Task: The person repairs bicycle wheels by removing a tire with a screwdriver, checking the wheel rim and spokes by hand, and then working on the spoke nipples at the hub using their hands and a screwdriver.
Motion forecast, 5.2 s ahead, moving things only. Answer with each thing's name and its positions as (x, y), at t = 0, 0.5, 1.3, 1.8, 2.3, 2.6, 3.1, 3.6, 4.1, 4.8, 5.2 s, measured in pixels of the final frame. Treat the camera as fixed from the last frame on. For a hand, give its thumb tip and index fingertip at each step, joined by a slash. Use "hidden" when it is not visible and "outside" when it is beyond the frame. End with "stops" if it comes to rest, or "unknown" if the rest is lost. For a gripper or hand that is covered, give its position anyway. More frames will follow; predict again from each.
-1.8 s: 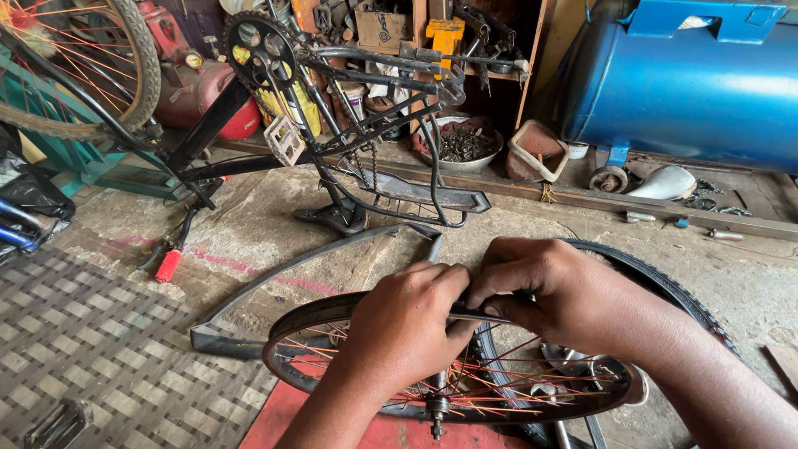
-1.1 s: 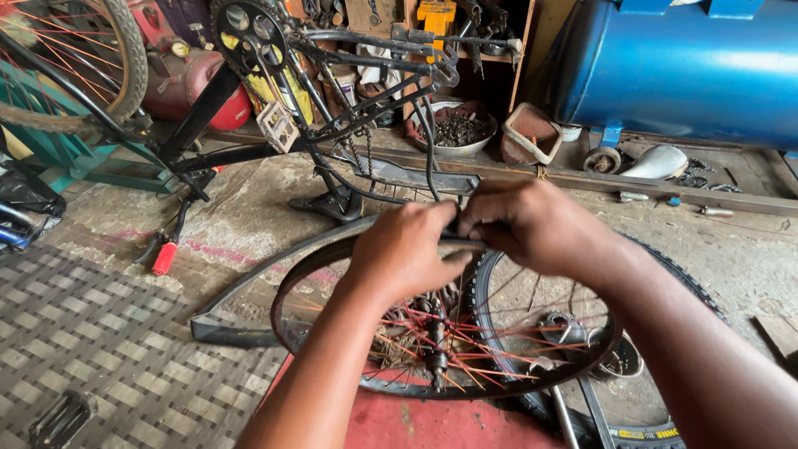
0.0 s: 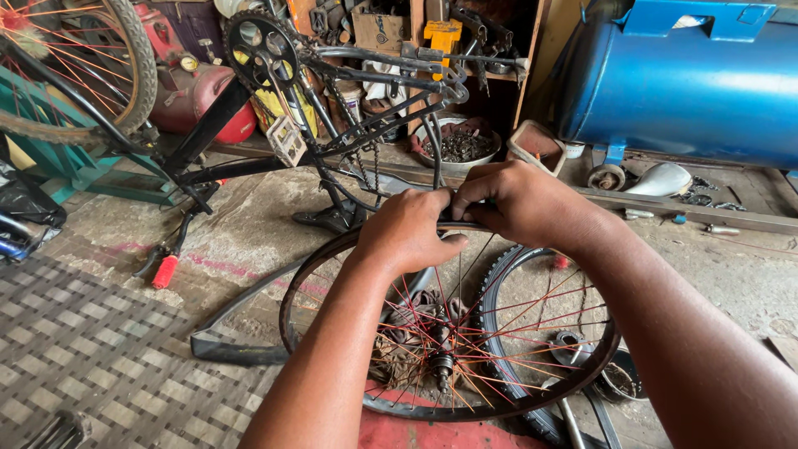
bicycle wheel rim with red and orange spokes: (444, 332) (444, 331) (444, 332) (444, 332) (454, 317) (464, 311) stops
left hand: (463, 244)/(443, 221) (462, 243)/(442, 220) (461, 243)/(440, 220) (463, 240)/(442, 208) (487, 229)/(479, 221) (486, 218)/(489, 208) (486, 218)/(490, 209) (485, 220)/(488, 210) (485, 221)/(490, 211) (489, 223)/(494, 212) (489, 212)/(497, 210)
right hand: (469, 223)/(458, 215) (470, 222)/(457, 213) (466, 222)/(458, 209) (463, 221)/(453, 210) (480, 204)/(472, 195) (496, 196)/(486, 189) (496, 195)/(485, 189) (497, 195)/(486, 190) (495, 197)/(484, 192) (499, 201)/(485, 195) (503, 203)/(485, 198)

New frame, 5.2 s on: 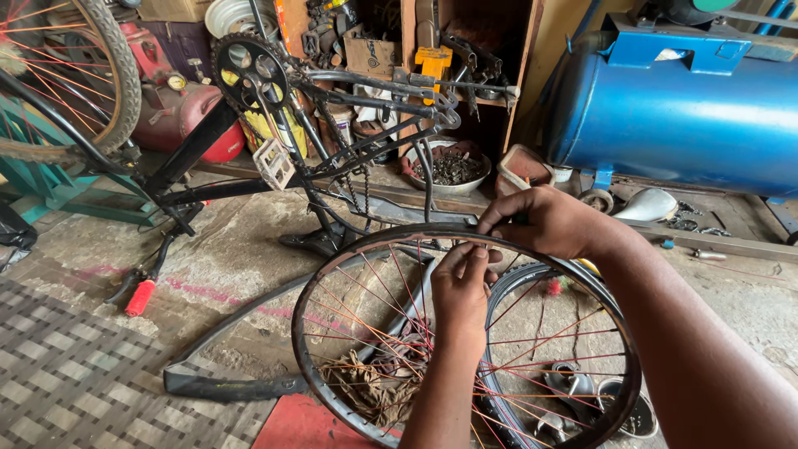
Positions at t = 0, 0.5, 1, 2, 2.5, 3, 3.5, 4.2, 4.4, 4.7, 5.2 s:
bicycle wheel rim with red and orange spokes: (461, 349) (465, 361) (458, 383) (465, 411) (465, 416) (464, 417) (464, 422) (453, 407) stops
green-handled screwdriver with yellow shaft: hidden hidden (598, 236) (529, 201) (521, 201) (521, 199) (520, 205) (523, 216) (527, 218) (535, 214) (535, 220)
left hand: (485, 246)/(493, 244) (479, 245)/(494, 259) (452, 267)/(443, 268) (494, 290)/(497, 285) (489, 290)/(493, 291) (487, 289)/(494, 289) (487, 324)/(499, 293) (478, 333)/(483, 286) (479, 336)/(479, 294) stops
right hand: (499, 238)/(480, 231) (504, 249)/(480, 231) (526, 163)/(513, 147) (534, 106)/(518, 97) (522, 122)/(510, 76) (529, 129)/(521, 79) (533, 154)/(514, 86) (510, 170)/(512, 89) (533, 171)/(537, 78) (539, 166)/(566, 59) (522, 150)/(533, 81)

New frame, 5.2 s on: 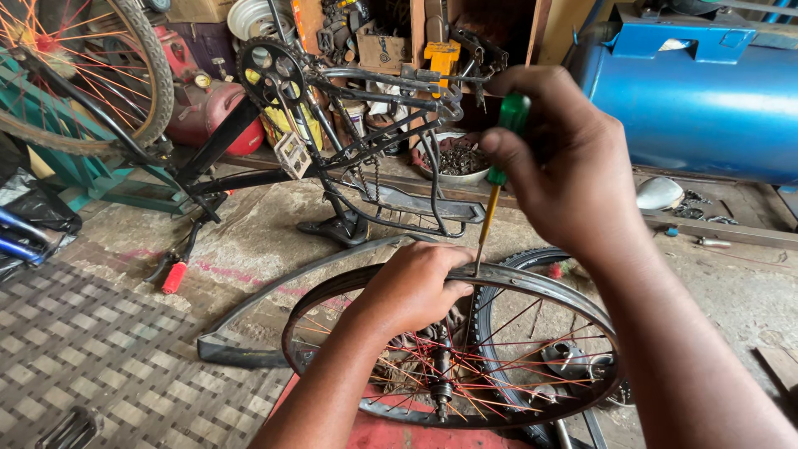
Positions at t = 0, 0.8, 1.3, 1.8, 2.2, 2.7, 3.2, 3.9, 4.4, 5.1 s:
green-handled screwdriver with yellow shaft: (496, 181) (498, 182) (488, 179) (480, 179) (486, 180) (490, 187) (493, 192) (492, 192) (496, 189) (489, 184)
right hand: (484, 127)/(491, 73) (482, 140)/(500, 82) (488, 151)/(493, 63) (456, 148)/(459, 69) (482, 133)/(481, 73) (482, 153)/(478, 76) (484, 159)/(472, 89) (480, 154)/(474, 80) (486, 157)/(483, 89) (481, 141)/(481, 64)

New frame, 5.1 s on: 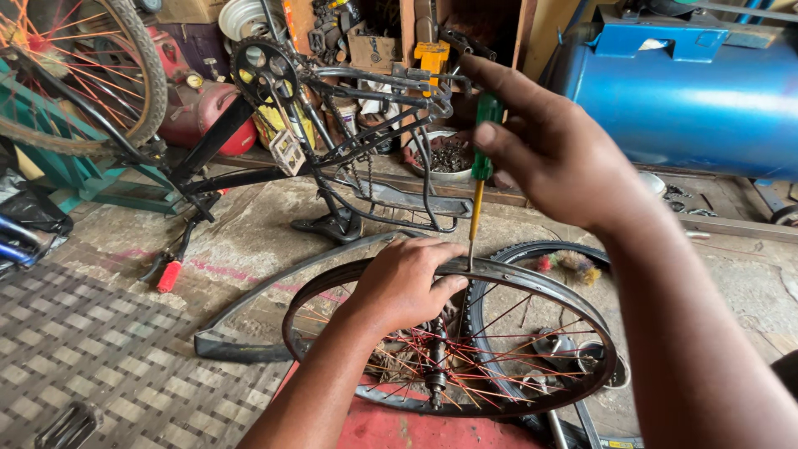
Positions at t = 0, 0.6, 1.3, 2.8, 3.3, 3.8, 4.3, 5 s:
green-handled screwdriver with yellow shaft: (480, 178) (479, 184) (489, 180) (486, 180) (490, 182) (491, 181) (497, 182) (490, 182)
left hand: (463, 283)/(460, 250) (463, 285)/(462, 252) (461, 284)/(461, 251) (463, 285)/(463, 251) (476, 292)/(475, 264) (473, 288)/(477, 260) (478, 292)/(487, 264) (472, 283)/(477, 257)
right hand: (472, 137)/(471, 63) (458, 155)/(452, 90) (482, 157)/(482, 83) (484, 151)/(488, 91) (479, 151)/(487, 86) (478, 154)/(480, 90) (493, 155)/(502, 104) (494, 151)/(469, 92)

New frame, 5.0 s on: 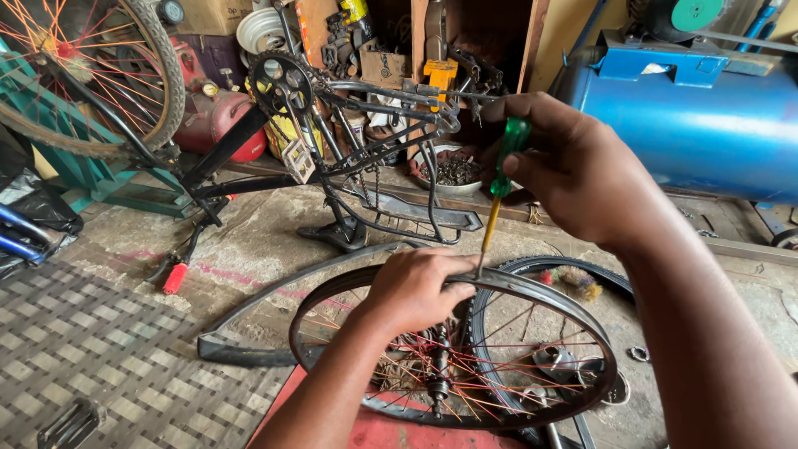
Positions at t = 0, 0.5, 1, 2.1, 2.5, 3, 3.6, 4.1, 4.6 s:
green-handled screwdriver with yellow shaft: (499, 193) (498, 195) (503, 192) (498, 192) (491, 193) (499, 187) (533, 186) (544, 183) (521, 177)
left hand: (475, 291)/(481, 266) (472, 288)/(473, 264) (467, 287)/(470, 264) (468, 290)/(479, 262) (469, 293)/(482, 265) (469, 295)/(477, 271) (484, 305)/(483, 286) (467, 300)/(482, 274) (457, 298)/(473, 270)
right hand: (503, 164)/(481, 109) (483, 159)/(475, 113) (497, 153)/(494, 116) (500, 161)/(479, 113) (497, 162)/(480, 120) (495, 151)/(507, 105) (513, 124)/(498, 112) (570, 128)/(547, 136) (543, 105)/(531, 90)

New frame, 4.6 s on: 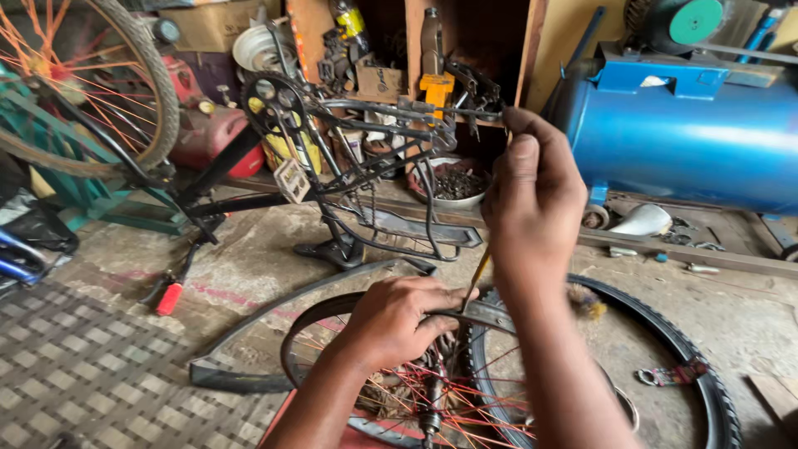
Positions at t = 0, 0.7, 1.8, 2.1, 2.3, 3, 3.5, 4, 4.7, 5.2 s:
bicycle wheel rim with red and orange spokes: (436, 383) (439, 391) (388, 375) (430, 312) (440, 232) (438, 201) (396, 193) (402, 175) (384, 179) (431, 153)
green-handled screwdriver with yellow shaft: (494, 239) (492, 279) (554, 408) (542, 411) (542, 411) hidden hidden hidden hidden hidden
left hand: (451, 330)/(467, 300) (464, 342)/(483, 312) (380, 290)/(350, 287) (322, 241)/(308, 237) (259, 215)/(261, 227) (351, 236)/(300, 210) (381, 252)/(343, 230) (368, 233)/(335, 204) (385, 244)/(406, 221) (295, 227)/(263, 202)
right hand: (530, 137)/(518, 119) (530, 139)/(510, 137) (532, 368)/(539, 351) (512, 329)/(525, 325) (516, 319)/(529, 292) (521, 249)/(542, 235) (506, 239)/(530, 217) (598, 227)/(565, 226) (448, 288)/(460, 229) (468, 263)/(485, 218)

